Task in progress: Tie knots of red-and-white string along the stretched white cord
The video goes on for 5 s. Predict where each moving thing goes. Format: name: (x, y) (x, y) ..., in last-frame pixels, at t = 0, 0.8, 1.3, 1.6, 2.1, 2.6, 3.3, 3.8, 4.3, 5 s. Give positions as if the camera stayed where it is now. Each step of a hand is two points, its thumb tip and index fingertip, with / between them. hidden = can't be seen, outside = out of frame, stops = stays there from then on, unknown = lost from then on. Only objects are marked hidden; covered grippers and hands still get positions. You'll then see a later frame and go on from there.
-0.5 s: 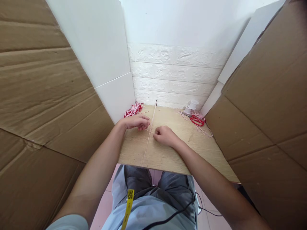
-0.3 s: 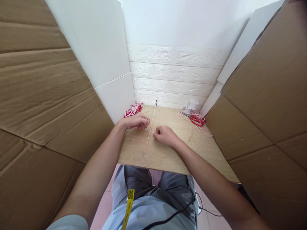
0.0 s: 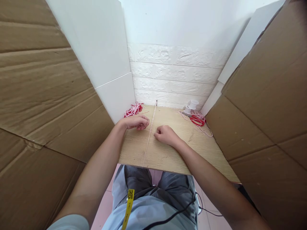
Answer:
left hand: (146, 127)/(144, 127) (149, 129)/(149, 131) (155, 129)/(155, 130) (153, 124)/(152, 126) (148, 133)/(151, 132) (150, 134)/(151, 133) (149, 128)/(149, 126) (151, 133)/(152, 130) (155, 129)/(149, 130) (152, 131)/(146, 131)
right hand: (156, 134)/(158, 138) (156, 134)/(157, 135) (149, 132)/(152, 119) (153, 129)/(151, 121) (153, 132)/(153, 133) (153, 131)/(153, 133) (155, 132)/(155, 134) (155, 132)/(155, 134) (154, 126)/(156, 120) (153, 129)/(150, 124)

